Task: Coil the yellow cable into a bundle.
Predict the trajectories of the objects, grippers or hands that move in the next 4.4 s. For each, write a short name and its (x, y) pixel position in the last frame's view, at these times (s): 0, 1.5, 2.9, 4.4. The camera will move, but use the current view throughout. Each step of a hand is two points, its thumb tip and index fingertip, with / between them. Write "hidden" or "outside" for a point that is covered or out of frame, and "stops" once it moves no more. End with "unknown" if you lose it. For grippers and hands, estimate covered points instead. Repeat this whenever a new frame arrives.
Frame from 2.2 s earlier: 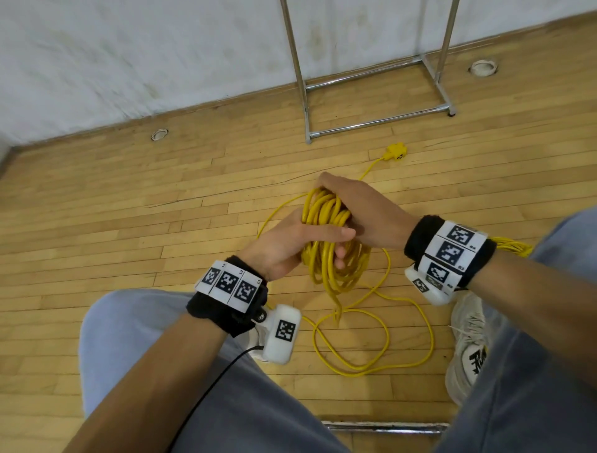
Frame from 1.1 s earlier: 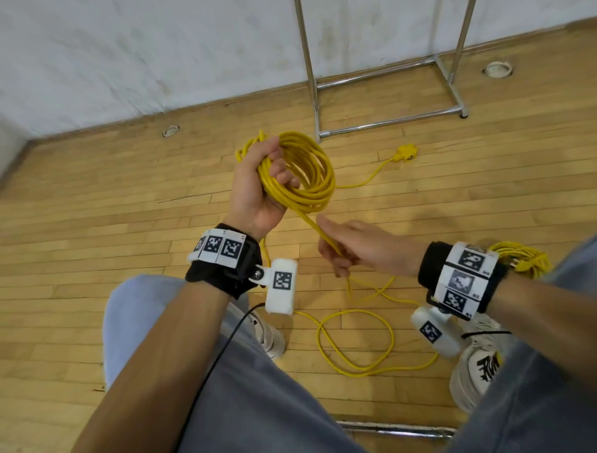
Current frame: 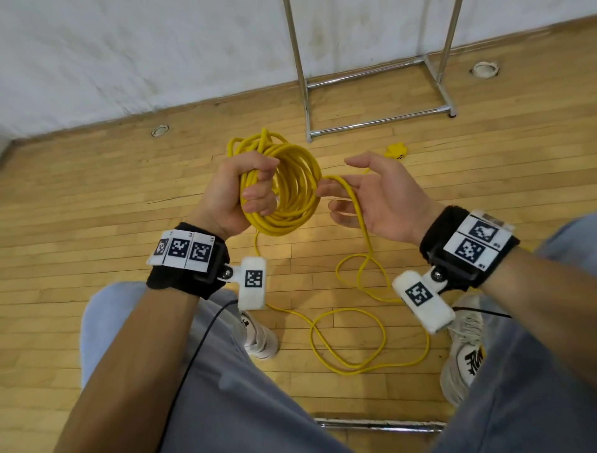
long yellow extension cable: (282, 186) (293, 205) (294, 217) (280, 193)
left hand: (277, 165)/(260, 177) (279, 186)/(263, 198) (318, 192)/(321, 218) (275, 154)/(269, 166)
right hand: (346, 162)/(319, 187) (347, 193)/(356, 207) (319, 185)/(313, 207) (294, 209)/(300, 217)

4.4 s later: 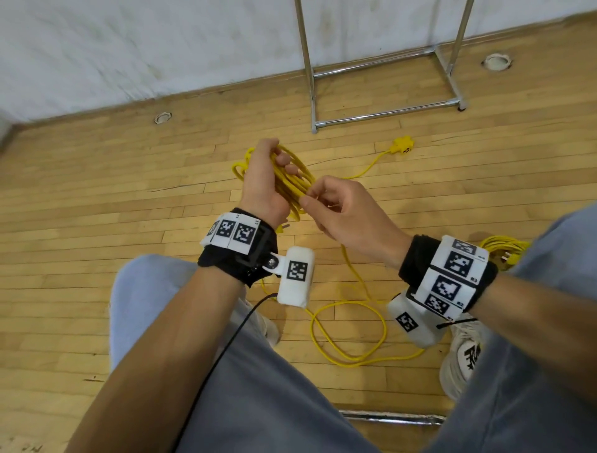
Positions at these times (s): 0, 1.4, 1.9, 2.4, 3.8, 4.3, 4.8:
long yellow extension cable: (287, 182) (308, 213) (291, 207) (309, 222) (312, 205) (311, 206) (294, 188)
left hand: (282, 142)/(276, 155) (318, 201)/(302, 213) (295, 188)/(281, 202) (324, 218)/(309, 228) (311, 158)/(328, 193) (323, 163)/(333, 188) (289, 157)/(279, 162)
right hand: (301, 199)/(307, 207) (353, 215)/(341, 228) (353, 230)/(336, 228) (350, 204)/(374, 219) (332, 176)/(315, 171) (318, 195)/(317, 188) (313, 212)/(319, 209)

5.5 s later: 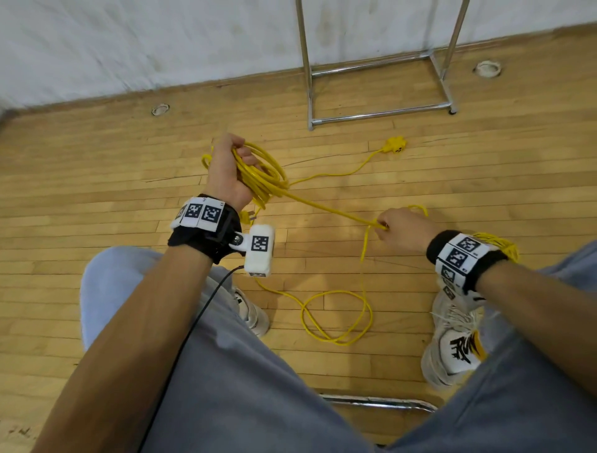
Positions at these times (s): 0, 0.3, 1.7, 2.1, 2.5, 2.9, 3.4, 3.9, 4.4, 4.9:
long yellow extension cable: (257, 176) (245, 179) (312, 170) (324, 210) (324, 213) (306, 180) (303, 182) (311, 179) (293, 173) (293, 152)
left hand: (246, 142)/(236, 150) (235, 146)/(226, 154) (297, 147)/(290, 155) (330, 206)/(318, 206) (340, 213)/(332, 217) (321, 160)/(323, 175) (300, 153)/(316, 169) (303, 148)/(320, 156) (291, 134)/(287, 145) (267, 125)/(269, 137)
right hand: (377, 228)/(391, 238) (412, 218)/(410, 227) (346, 207)/(381, 224) (368, 184)/(362, 193) (356, 198)/(362, 214) (320, 144)/(320, 164) (307, 154)/(300, 149) (330, 144)/(324, 143) (311, 174)/(316, 182) (321, 203)/(365, 212)

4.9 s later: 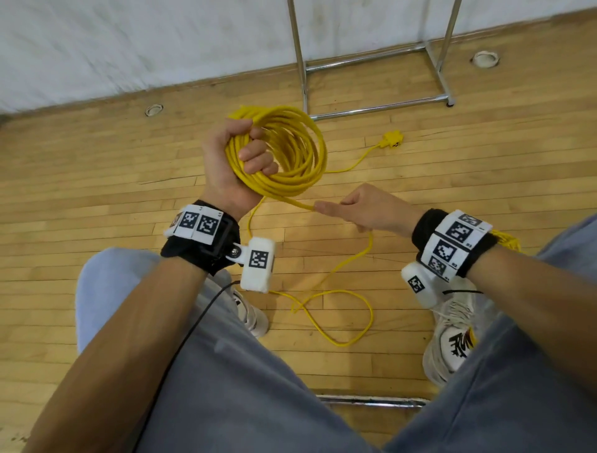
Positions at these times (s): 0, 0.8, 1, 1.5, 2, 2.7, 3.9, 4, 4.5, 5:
long yellow extension cable: (282, 152) (291, 205) (298, 221) (298, 240) (300, 221) (294, 179) (294, 180) (295, 186) (307, 197) (307, 214)
left hand: (254, 125)/(256, 138) (283, 191)/(274, 197) (301, 210)/(290, 215) (319, 225)/(307, 238) (298, 167)/(323, 206) (311, 147)/(307, 157) (276, 163)/(263, 163) (275, 170)/(265, 170) (284, 190)/(284, 189) (302, 212)/(280, 223)
right hand: (313, 205)/(359, 213) (340, 206)/(373, 199) (333, 214)/(381, 202) (340, 195)/(333, 209) (309, 211)/(296, 212) (304, 170)/(293, 158) (322, 208)/(356, 222) (323, 215)/(353, 229) (337, 228)/(358, 228) (348, 219)/(372, 212)

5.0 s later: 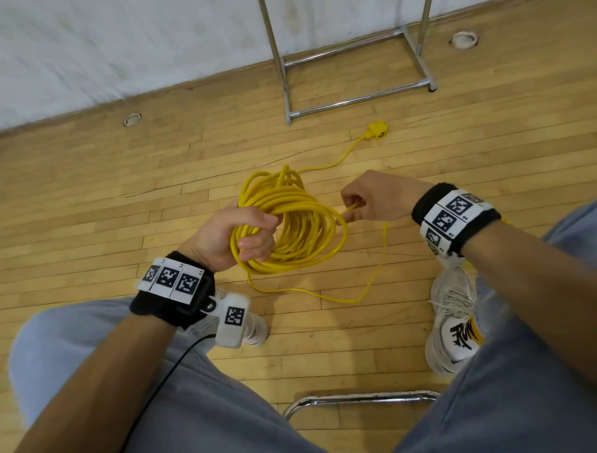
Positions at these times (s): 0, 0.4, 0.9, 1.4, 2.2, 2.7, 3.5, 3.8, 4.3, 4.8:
long yellow extension cable: (291, 221) (285, 248) (285, 230) (264, 192) (288, 182) (236, 144) (278, 250) (277, 237) (252, 187) (235, 144)
left hand: (283, 224)/(261, 236) (300, 249)/(284, 256) (273, 177)/(312, 201) (263, 159)/(258, 169) (279, 174)/(276, 178) (209, 133)/(203, 146) (299, 248)/(291, 259) (271, 195)/(284, 210) (254, 151)/(255, 159) (214, 108)/(204, 122)
right hand: (336, 221)/(359, 212) (328, 172)/(345, 199) (288, 211)/(277, 204) (278, 197)/(279, 162) (308, 184)/(318, 191) (301, 203)/(307, 226) (306, 180)/(309, 199) (293, 190)/(285, 185) (263, 174)/(249, 155) (260, 169)/(282, 212)

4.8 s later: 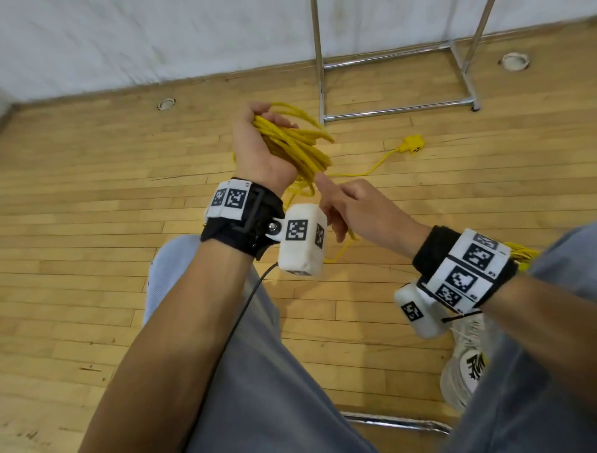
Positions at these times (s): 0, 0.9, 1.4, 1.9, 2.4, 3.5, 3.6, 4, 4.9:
long yellow extension cable: (293, 148) (347, 212) (362, 250) (331, 247) (335, 241) (322, 174) (316, 155) (337, 196) (336, 249)
left hand: (275, 107)/(266, 121) (335, 217)/(332, 210) (370, 279)/(358, 275) (358, 279)/(351, 277) (345, 213)/(356, 225) (303, 143)/(299, 151) (288, 127)/(290, 135) (321, 173)/(320, 179) (353, 230)/(356, 243)
right hand: (316, 177)/(329, 223) (383, 201)/(412, 215) (380, 218)/(384, 234) (370, 222)/(391, 244) (338, 210)/(346, 209) (336, 234)/(339, 262) (339, 246)/(353, 283) (368, 230)/(416, 232) (355, 211)/(353, 230)

